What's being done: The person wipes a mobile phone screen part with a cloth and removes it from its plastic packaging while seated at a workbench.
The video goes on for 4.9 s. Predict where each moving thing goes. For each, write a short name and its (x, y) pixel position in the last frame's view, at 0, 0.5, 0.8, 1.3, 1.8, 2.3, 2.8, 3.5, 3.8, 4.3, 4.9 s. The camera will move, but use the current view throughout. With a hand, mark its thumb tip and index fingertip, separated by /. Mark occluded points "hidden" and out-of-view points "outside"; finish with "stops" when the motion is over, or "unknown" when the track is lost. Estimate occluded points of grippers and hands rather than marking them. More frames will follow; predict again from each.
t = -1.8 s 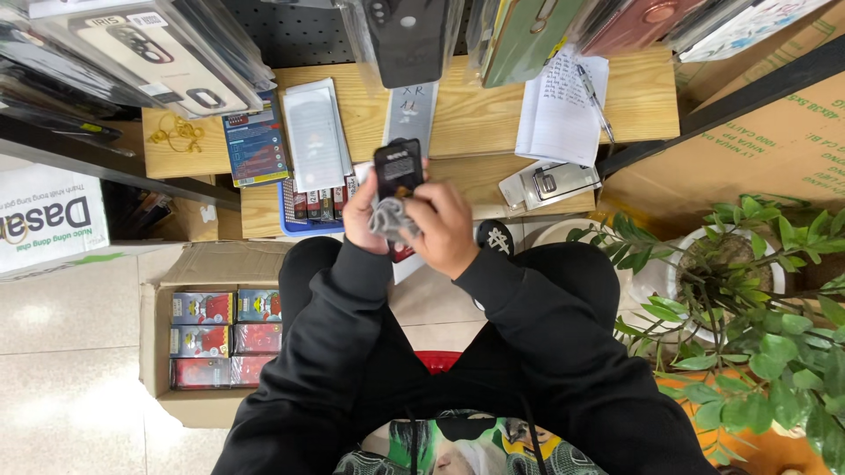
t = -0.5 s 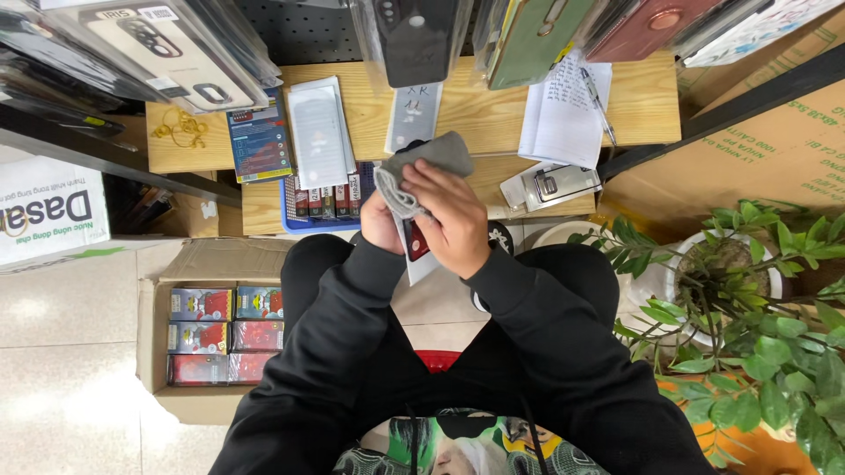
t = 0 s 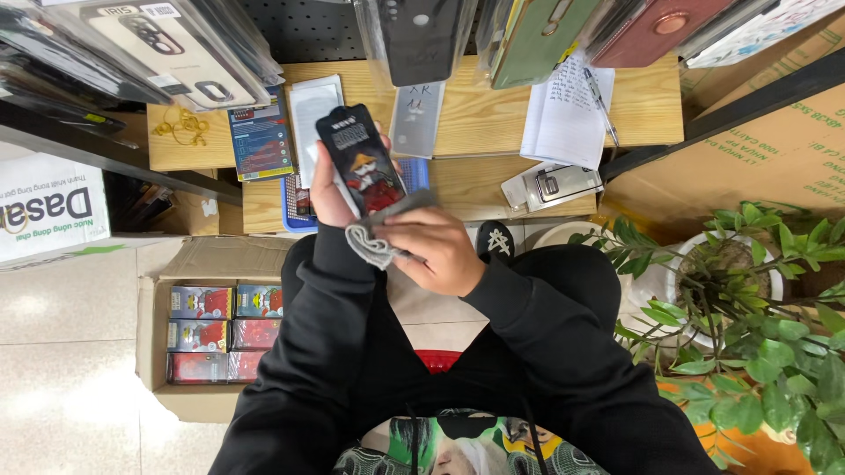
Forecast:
gray cleaning cloth: (385, 231) (476, 163) (492, 129) (483, 102) stops
black printed glass screen protector: (362, 162) (382, 182) (403, 197) (415, 204) (437, 215) (463, 213) (536, 151) (504, 163) (500, 157) (485, 159) (501, 132)
white protective sleeve: (349, 198) (403, 248) (412, 260) (419, 266) (433, 279) (441, 273) (438, 239) (452, 261) (446, 252) (456, 255) (462, 222)
left hand: (326, 146)/(370, 126) (336, 151)/(396, 130) (361, 161)/(423, 148) (378, 164)/(435, 156) (405, 171)/(457, 172) (435, 164)/(449, 199) (457, 201)/(453, 210) (475, 212)/(468, 217) (467, 198)/(463, 210) (446, 173)/(458, 211) (442, 183)/(453, 190)
right hand: (388, 248)/(376, 237) (512, 126)/(510, 122) (487, 125)/(511, 94) (471, 132)/(471, 121) (474, 168)/(427, 146) (507, 186)/(435, 157) (605, 117)/(526, 86) (559, 114)/(489, 93) (553, 112)/(497, 85) (531, 124)/(481, 93) (544, 116)/(512, 76)

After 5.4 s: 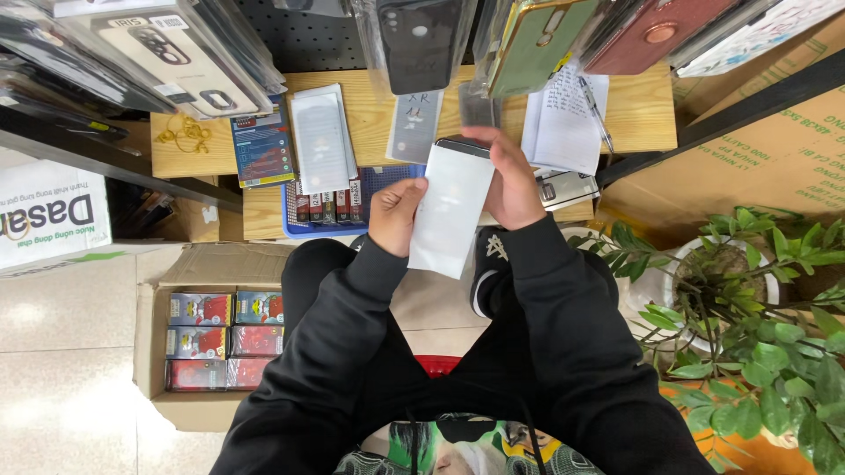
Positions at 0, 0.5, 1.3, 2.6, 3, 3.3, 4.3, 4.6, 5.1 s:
white protective sleeve: (450, 211) (447, 217) (428, 199) (422, 173) (419, 173) (413, 169) (408, 162) (407, 166) (428, 172)
left hand: (424, 179)/(433, 190) (427, 184)/(434, 196) (394, 171)/(397, 172) (413, 176)/(384, 178) (409, 170)/(393, 166) (390, 160)/(384, 157) (374, 160)/(372, 158) (378, 169)/(365, 151) (382, 160)/(405, 163)
right hand: (495, 146)/(465, 130) (468, 151)/(463, 153) (427, 194)/(426, 182) (436, 174)/(460, 156) (442, 169)/(470, 136) (448, 168)/(466, 136) (433, 180)/(436, 150) (437, 175)/(432, 162) (447, 169)/(456, 166)

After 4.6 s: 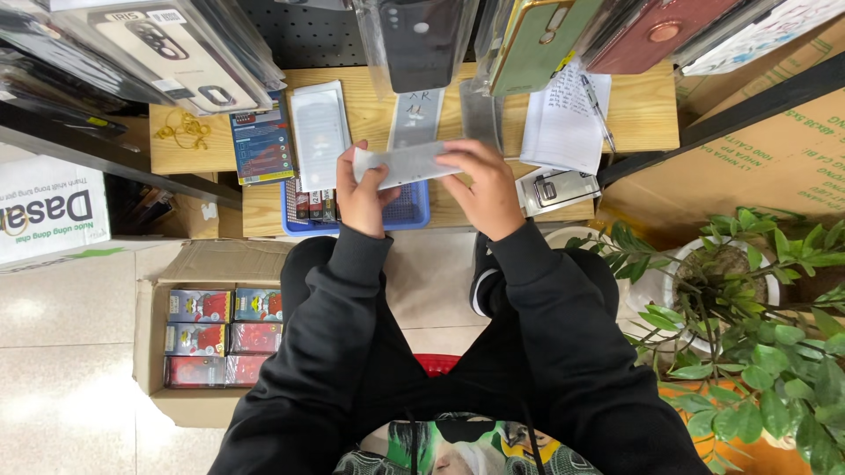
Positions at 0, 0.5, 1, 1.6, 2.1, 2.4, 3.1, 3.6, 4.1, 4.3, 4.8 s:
white protective sleeve: (408, 164) (429, 169) (425, 172) (418, 166) (418, 166) (419, 167) (422, 168) (424, 170) (425, 172) (426, 171) (393, 170)
left hand: (379, 167)/(366, 148) (383, 157)/(406, 161) (413, 171)/(401, 170) (398, 169)/(380, 152) (403, 169)/(393, 158) (405, 172)/(396, 162) (407, 174)/(404, 165) (407, 173)/(404, 165) (406, 172)/(402, 163) (397, 165)/(391, 164) (371, 147)/(364, 146)
right hand: (438, 173)/(433, 159) (448, 167)/(457, 163) (445, 164)/(459, 163) (444, 164)/(451, 156) (441, 166)/(446, 154) (442, 166)/(447, 153) (443, 167)/(446, 156) (446, 169)/(445, 160) (448, 169)/(448, 164) (451, 164)/(457, 155) (435, 183)/(440, 187)

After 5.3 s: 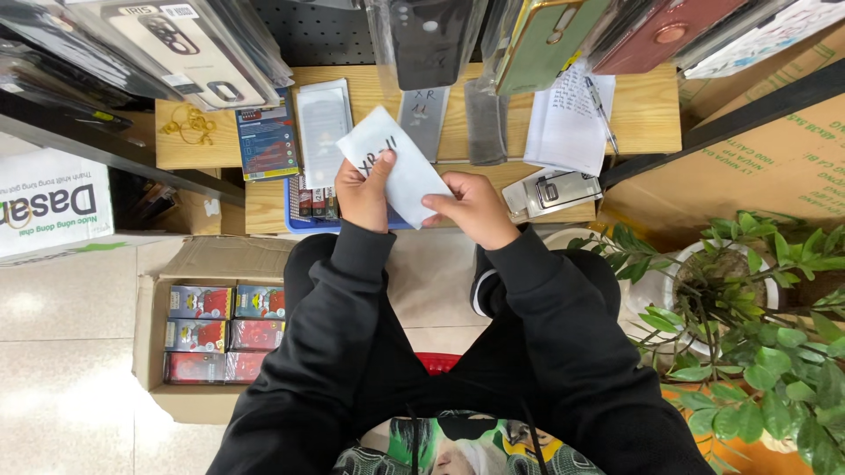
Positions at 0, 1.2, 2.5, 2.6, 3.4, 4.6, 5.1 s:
black printed glass screen protector: hidden (428, 147) (476, 202) (465, 213) (400, 187) (389, 177) (429, 209)
white protective sleeve: (396, 168) (420, 211) (451, 270) (446, 276) (393, 257) (386, 247) (416, 268)
left hand: (390, 147)/(383, 147) (412, 184)/(461, 189) (449, 188)/(502, 215) (441, 183)/(495, 210) (363, 157)/(422, 153) (349, 147)/(409, 146) (417, 152)/(442, 165)
right hand: (423, 201)/(427, 202) (472, 168)/(463, 157) (510, 149)/(509, 154) (496, 152)/(494, 155) (407, 258)/(381, 216) (397, 278)/(371, 231) (431, 221)/(411, 175)

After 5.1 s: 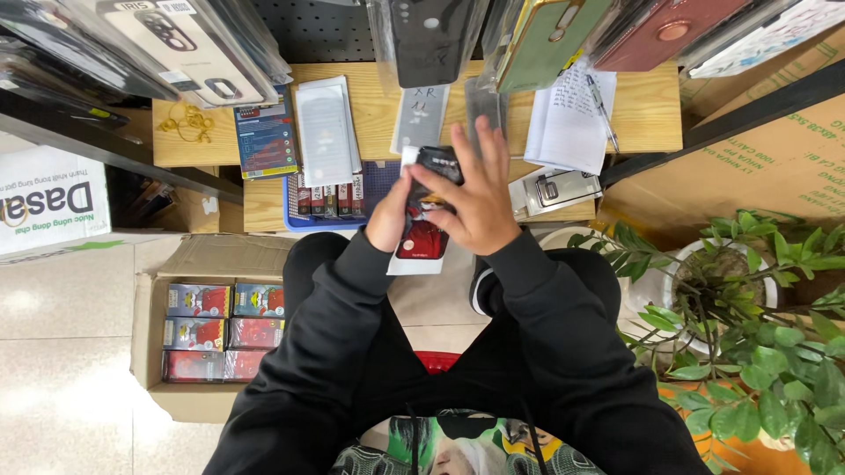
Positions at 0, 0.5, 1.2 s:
black printed glass screen protector: (428, 206) (426, 200) (390, 182)
white protective sleeve: (415, 265) (419, 264) (404, 250)
left hand: (416, 149)/(441, 162) (396, 162)/(443, 160) (350, 150)/(407, 153)
right hand: (429, 218)/(410, 172) (448, 193)/(449, 133) (437, 248)/(409, 188)

